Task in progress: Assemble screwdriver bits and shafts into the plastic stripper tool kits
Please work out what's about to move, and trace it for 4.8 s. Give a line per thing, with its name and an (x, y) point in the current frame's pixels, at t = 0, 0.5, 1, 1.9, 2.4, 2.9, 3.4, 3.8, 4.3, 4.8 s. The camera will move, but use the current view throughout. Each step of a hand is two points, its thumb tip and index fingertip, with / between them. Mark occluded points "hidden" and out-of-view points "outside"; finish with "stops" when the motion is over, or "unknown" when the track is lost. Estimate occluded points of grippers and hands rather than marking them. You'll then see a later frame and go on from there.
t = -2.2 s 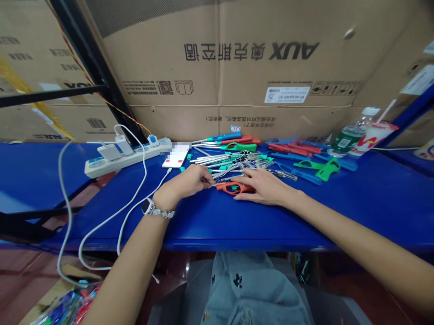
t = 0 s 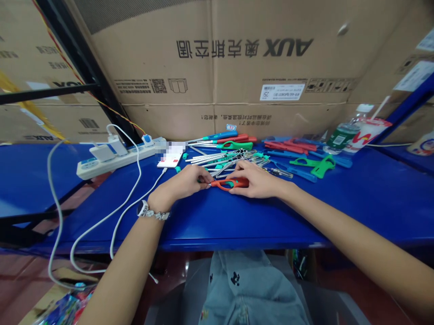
orange plastic tool with long metal shaft: (224, 184) (225, 184) (225, 183) (228, 185) (229, 186) (231, 181) (242, 164) (246, 161) (237, 160) (237, 162)
left hand: (209, 186)/(214, 185) (209, 186)/(215, 182) (209, 185)/(215, 184) (218, 185)/(220, 184) (219, 184)/(218, 185) (221, 177)/(221, 177) (226, 150)/(223, 136) (242, 131)/(243, 150) (227, 133)/(235, 149) (234, 137)/(237, 151)
right hand: (229, 191)/(225, 181) (229, 191)/(223, 180) (228, 191)/(227, 182) (230, 190)/(232, 184) (229, 194)/(234, 186) (232, 191)/(240, 181) (240, 176)/(238, 170) (240, 170)/(237, 161) (241, 177)/(240, 178) (237, 177)/(235, 175)

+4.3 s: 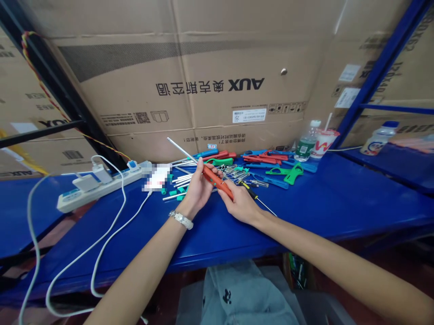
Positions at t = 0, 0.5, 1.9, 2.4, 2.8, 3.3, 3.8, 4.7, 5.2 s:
orange plastic tool with long metal shaft: (214, 178) (215, 179) (159, 201) (163, 195) (165, 195) (196, 187) (191, 191) (199, 188) (197, 192)
small green plastic collar: hidden hidden hidden hidden (193, 177) (245, 159) (235, 166) (218, 177) (210, 184)
left hand: (203, 156)/(212, 168) (208, 159)/(214, 170) (175, 184)/(170, 195) (175, 185)/(172, 195) (177, 186)/(175, 195) (211, 181)/(207, 188) (205, 186)/(202, 191) (209, 187)/(207, 180) (206, 188)/(207, 178)
right hand: (219, 193)/(220, 193) (216, 193)/(216, 191) (188, 188)/(190, 186) (187, 189)/(192, 188) (189, 180)/(193, 181) (242, 154)/(243, 162) (231, 163)/(239, 170) (215, 178)/(218, 176) (211, 180)/(217, 182)

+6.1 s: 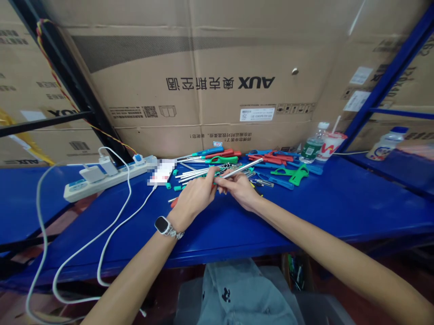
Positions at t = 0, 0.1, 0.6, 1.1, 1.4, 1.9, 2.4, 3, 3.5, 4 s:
orange plastic tool with long metal shaft: (202, 189) (203, 188) (223, 180) (221, 183) (220, 190) (219, 201) (219, 201) (219, 201) (213, 203) (212, 201)
black and yellow screwdriver: (255, 189) (255, 189) (255, 189) (255, 189) (255, 188) (255, 185) (254, 182) (234, 165) (229, 170) (240, 163)
small green plastic collar: (216, 181) (217, 180) (217, 151) (203, 162) (202, 186) (199, 196) (196, 206) (196, 206) hidden hidden
left hand: (213, 185)/(217, 171) (214, 185)/(219, 174) (225, 148)/(227, 162) (210, 148)/(217, 165) (202, 177)/(195, 198) (230, 178)/(216, 192) (224, 174)/(213, 186) (214, 191)/(210, 193) (209, 209)/(206, 201) (218, 191)/(215, 183)
right hand: (213, 179)/(221, 183) (213, 179)/(221, 182) (213, 190)/(217, 189) (212, 192)/(222, 195) (228, 193)/(224, 194) (231, 195)/(229, 187) (245, 181)/(253, 183) (216, 164)/(226, 168) (212, 171)/(223, 175) (223, 160)/(228, 170)

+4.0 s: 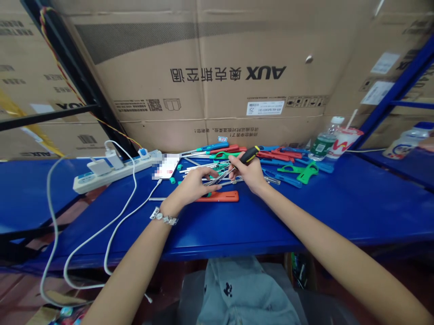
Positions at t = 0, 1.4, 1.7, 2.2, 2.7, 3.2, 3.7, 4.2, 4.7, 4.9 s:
black and yellow screwdriver: (245, 159) (249, 158) (243, 163) (246, 161) (243, 162) (257, 158) (249, 160) (243, 161) stops
left hand: (221, 187)/(219, 179) (218, 184)/(219, 186) (217, 185)/(220, 186) (217, 184)/(218, 186) (215, 183)/(215, 189) (237, 201)/(233, 191) (236, 198)/(231, 193) stops
right hand: (228, 155)/(233, 166) (230, 154)/(236, 164) (225, 159)/(232, 168) (227, 157)/(234, 166) (225, 160)/(233, 167) (238, 155)/(247, 168) (231, 159)/(241, 170) (226, 160)/(237, 171) stops

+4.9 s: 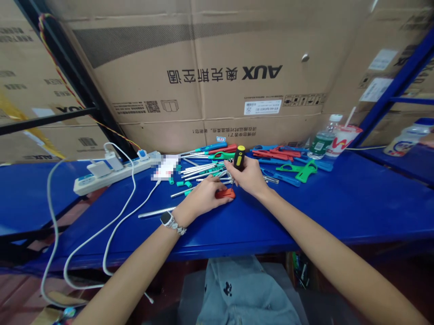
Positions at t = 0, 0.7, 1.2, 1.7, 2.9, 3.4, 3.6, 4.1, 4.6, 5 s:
left hand: (232, 198)/(227, 193) (245, 146)/(239, 147) (244, 148)/(236, 147) (245, 148)/(238, 151) (228, 199)/(226, 191) (230, 199)/(227, 193) stops
right hand: (222, 162)/(232, 172) (220, 169)/(225, 169) (219, 172)/(229, 165) (222, 173)/(231, 164) (219, 172)/(228, 167) (222, 169)/(233, 166) (225, 170)/(229, 162) (224, 168)/(231, 165) (223, 168)/(234, 165) (223, 171)/(234, 170)

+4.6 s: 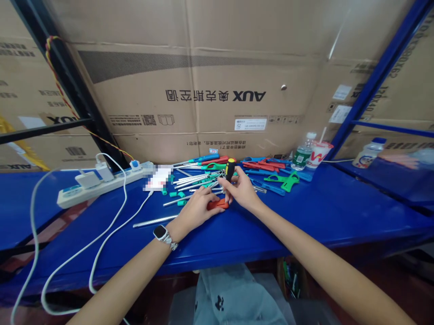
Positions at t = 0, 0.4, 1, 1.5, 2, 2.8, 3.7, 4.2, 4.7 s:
orange plastic tool with long metal shaft: (212, 206) (212, 206) (212, 207) (212, 206) (211, 206) (212, 206) (206, 207) (212, 190) (217, 162)
black and yellow screwdriver: (230, 173) (230, 173) (224, 176) (224, 173) (226, 173) (225, 174) (241, 199) (250, 206) (250, 206)
small green plastic collar: hidden hidden hidden hidden hidden hidden hidden (202, 191) (203, 167)
left hand: (225, 209)/(220, 203) (224, 209)/(220, 203) (224, 210)/(220, 203) (224, 209)/(220, 203) (224, 209)/(219, 204) (224, 209)/(220, 204) (211, 212)/(207, 197) (204, 198)/(203, 191) (198, 167)/(202, 167)
right hand: (217, 179)/(227, 176) (216, 182)/(227, 181) (216, 185)/(224, 184) (220, 182)/(221, 184) (222, 182)/(221, 184) (217, 185)/(226, 185) (237, 202)/(251, 207) (216, 196)/(214, 192) (227, 167)/(224, 165)

